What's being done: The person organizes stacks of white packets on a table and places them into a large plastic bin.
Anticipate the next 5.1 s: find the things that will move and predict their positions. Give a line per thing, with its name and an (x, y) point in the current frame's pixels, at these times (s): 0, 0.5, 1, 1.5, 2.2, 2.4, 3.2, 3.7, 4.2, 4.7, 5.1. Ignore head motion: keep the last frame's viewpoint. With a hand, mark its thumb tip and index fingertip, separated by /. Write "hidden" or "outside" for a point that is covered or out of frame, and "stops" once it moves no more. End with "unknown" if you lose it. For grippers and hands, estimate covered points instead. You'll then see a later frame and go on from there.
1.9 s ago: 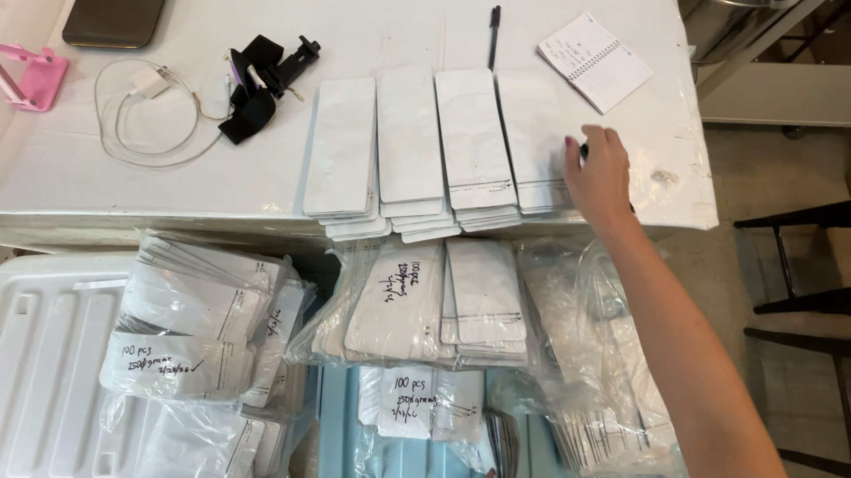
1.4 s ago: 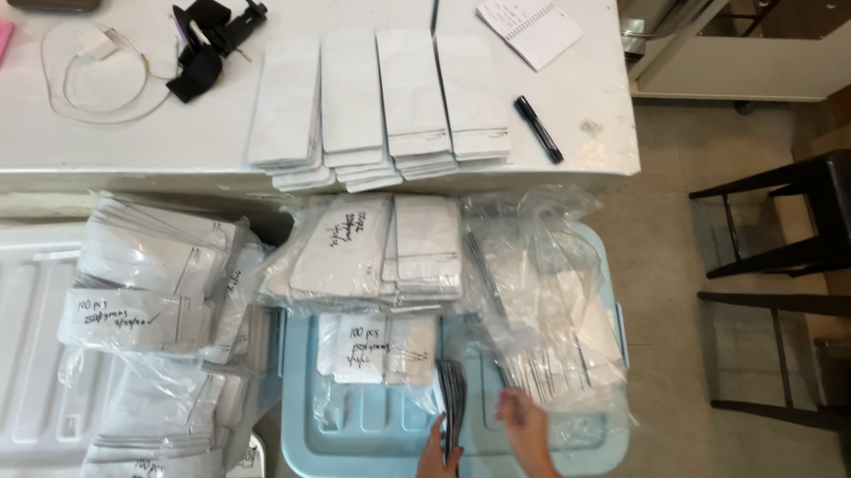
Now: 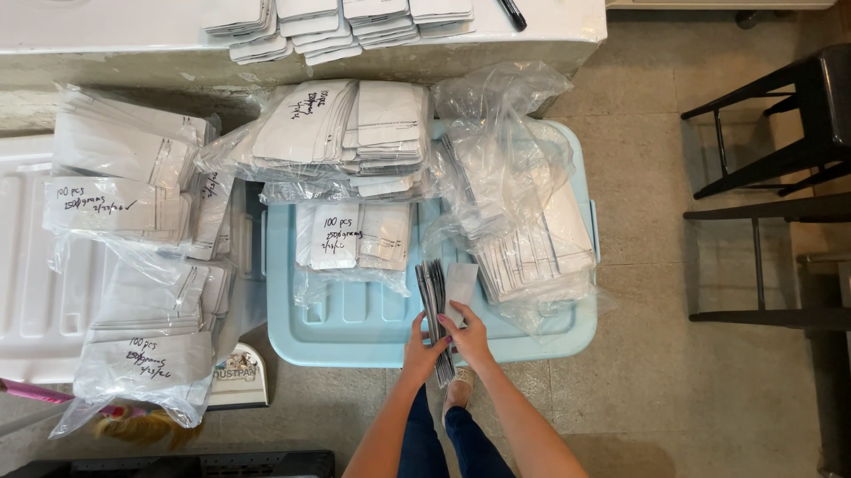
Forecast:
left hand: (452, 333)/(425, 310) (449, 334)/(423, 311) (448, 334)/(421, 311) (446, 334)/(419, 312) (446, 334)/(419, 312) (443, 332)/(419, 314) (439, 334)/(422, 316) (426, 332)/(416, 315) stops
right hand: (440, 313)/(448, 296) (459, 317)/(464, 283) (454, 313)/(464, 287) (441, 313)/(449, 290) (443, 316)/(450, 288) (451, 316)/(444, 295) (444, 320)/(437, 318) (438, 323)/(433, 325) (444, 328)/(431, 304) (435, 325)/(433, 312) (430, 320)/(422, 301)

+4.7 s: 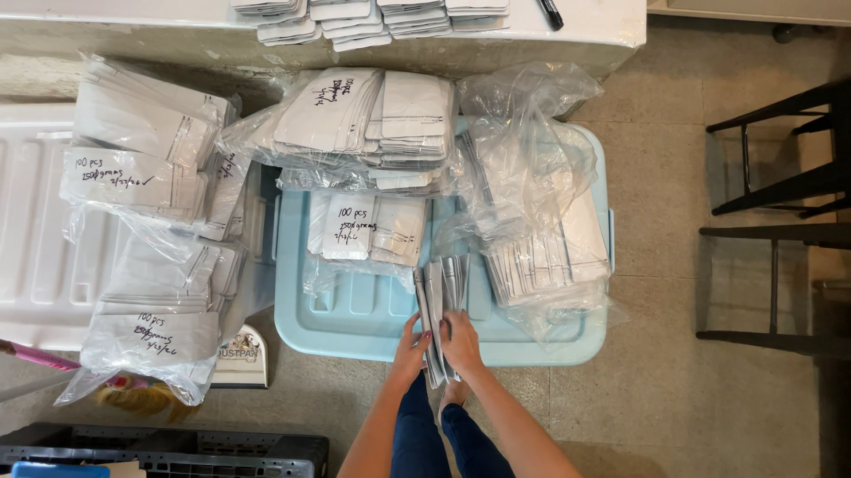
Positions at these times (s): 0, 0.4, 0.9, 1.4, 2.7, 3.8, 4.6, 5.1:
stack of white packets: (441, 316) (436, 313) (439, 314) (441, 315) (439, 310) (516, 192) outside outside
left hand: (427, 330)/(419, 312) (430, 331)/(418, 312) (431, 332)/(417, 315) (434, 331)/(417, 315) (428, 336)/(418, 325) (424, 231)/(430, 213) (410, 271)/(416, 265) (461, 275)/(465, 276)
right hand: (441, 322)/(441, 309) (437, 316)/(430, 297) (433, 321)/(432, 311) (437, 317)/(434, 301) (425, 325)/(451, 299) (526, 186)/(521, 180) outside outside

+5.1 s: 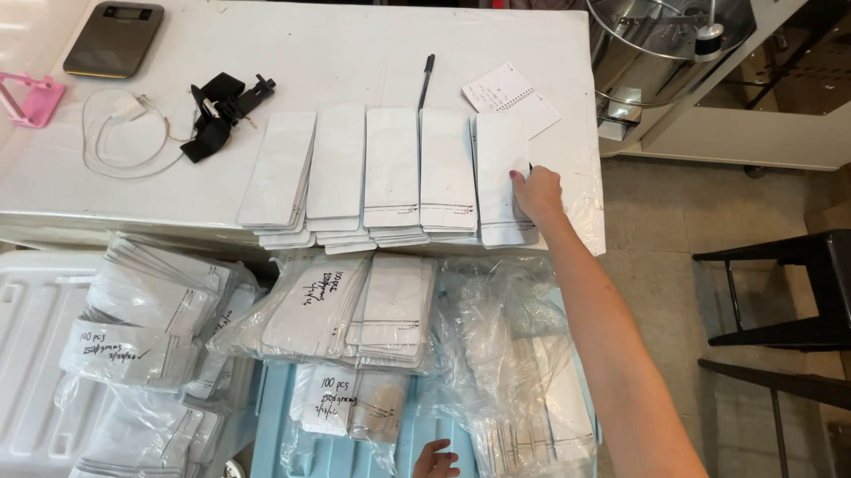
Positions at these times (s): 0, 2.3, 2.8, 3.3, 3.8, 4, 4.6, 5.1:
clear plastic bag: (535, 412) (535, 412) (535, 412) (535, 412) (535, 412) (532, 425) (529, 453) outside
thick bundle of white packets: (539, 409) (539, 409) (539, 409) (539, 409) (539, 409) (539, 409) (519, 432) (510, 460)
right hand: (516, 171)/(529, 187) (480, 170)/(515, 131) (487, 164)/(532, 132) (525, 218)/(556, 184) (587, 476)/(605, 473) outside (521, 423)/(574, 412) (529, 477)/outside

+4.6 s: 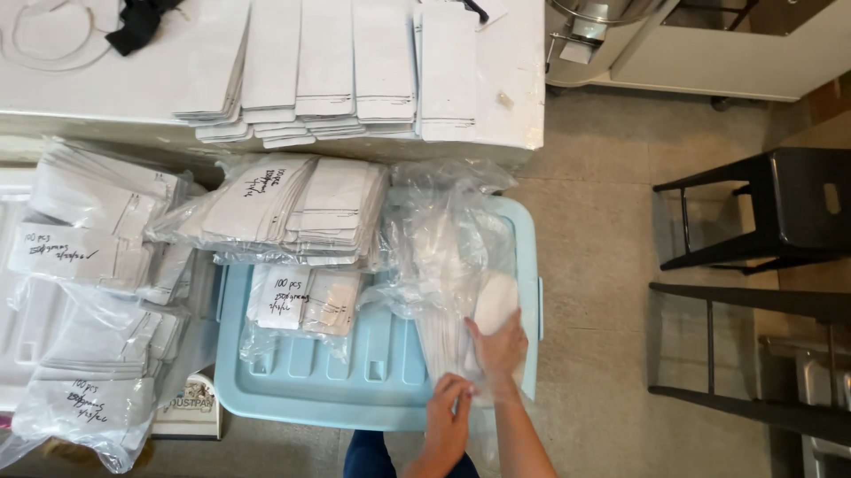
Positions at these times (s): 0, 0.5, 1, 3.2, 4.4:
clear plastic bag: (445, 226) (445, 226) (445, 232) outside hidden
clear plastic bag: (468, 339) (459, 371) (465, 371) (457, 379) (416, 381)
thick bundle of white packets: (465, 329) (459, 358) (467, 364) (454, 372) (413, 373)
left hand: (467, 391)/(473, 397) (461, 405)/(463, 388) (441, 287)/(408, 268) (288, 385)/(289, 375) (391, 378)/(370, 346)
right hand: (467, 321)/(517, 312) (475, 371)/(511, 384) (479, 370)/(517, 377) (472, 384)/(480, 387) (455, 388)/(455, 372)

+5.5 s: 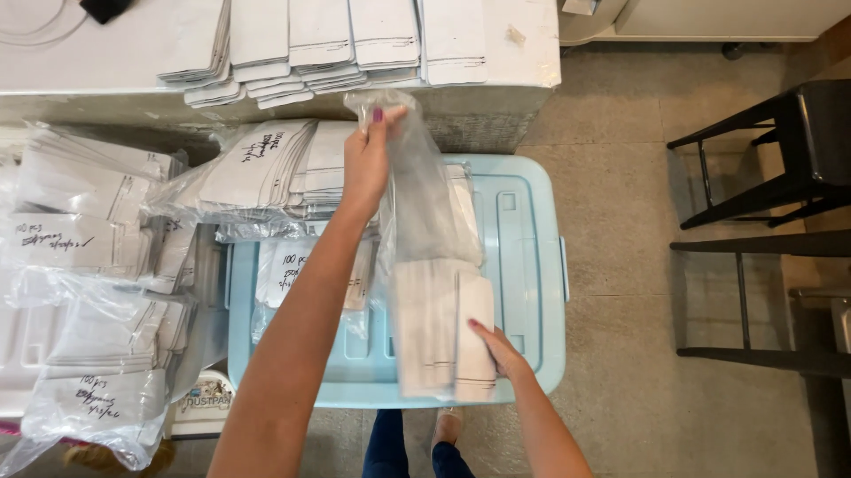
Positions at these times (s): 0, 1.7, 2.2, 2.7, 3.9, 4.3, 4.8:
clear plastic bag: (419, 206) (58, 134) (95, 170) stops
thick bundle of white packets: (444, 329) (427, 328) (432, 329) (432, 328) (414, 344) (387, 339) (391, 338)
left hand: (381, 112)/(404, 109) (28, 238)/(70, 255) (383, 337)/(362, 336) (422, 339)/(390, 327) (415, 372)/(404, 351) (400, 355)/(352, 329) (398, 349)/(352, 326)
right hand: (468, 318)/(472, 323) (463, 324)/(501, 328) (450, 329)/(498, 326) (432, 321)/(481, 317) (451, 328)/(448, 334) (417, 330)/(419, 331) (416, 330)/(437, 320)

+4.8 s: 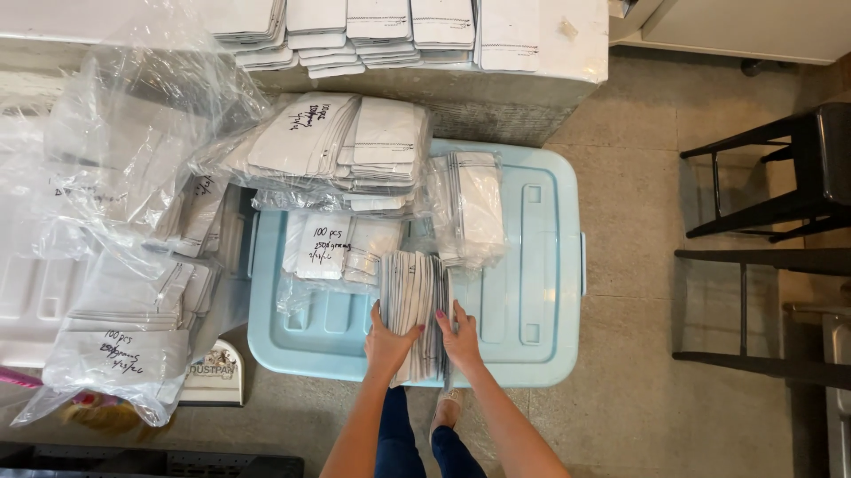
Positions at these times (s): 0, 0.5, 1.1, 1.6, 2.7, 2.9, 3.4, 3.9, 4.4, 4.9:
left hand: (423, 326)/(376, 301) (440, 337)/(380, 297) (448, 352)/(449, 317) (452, 359)/(453, 324) stops
right hand: (439, 310)/(456, 302) (445, 319)/(446, 314) (472, 329)/(486, 303) (457, 327)/(456, 313) (449, 331)/(452, 325) (447, 338)/(451, 328) (469, 335)/(462, 331) (451, 341)/(450, 328) stops

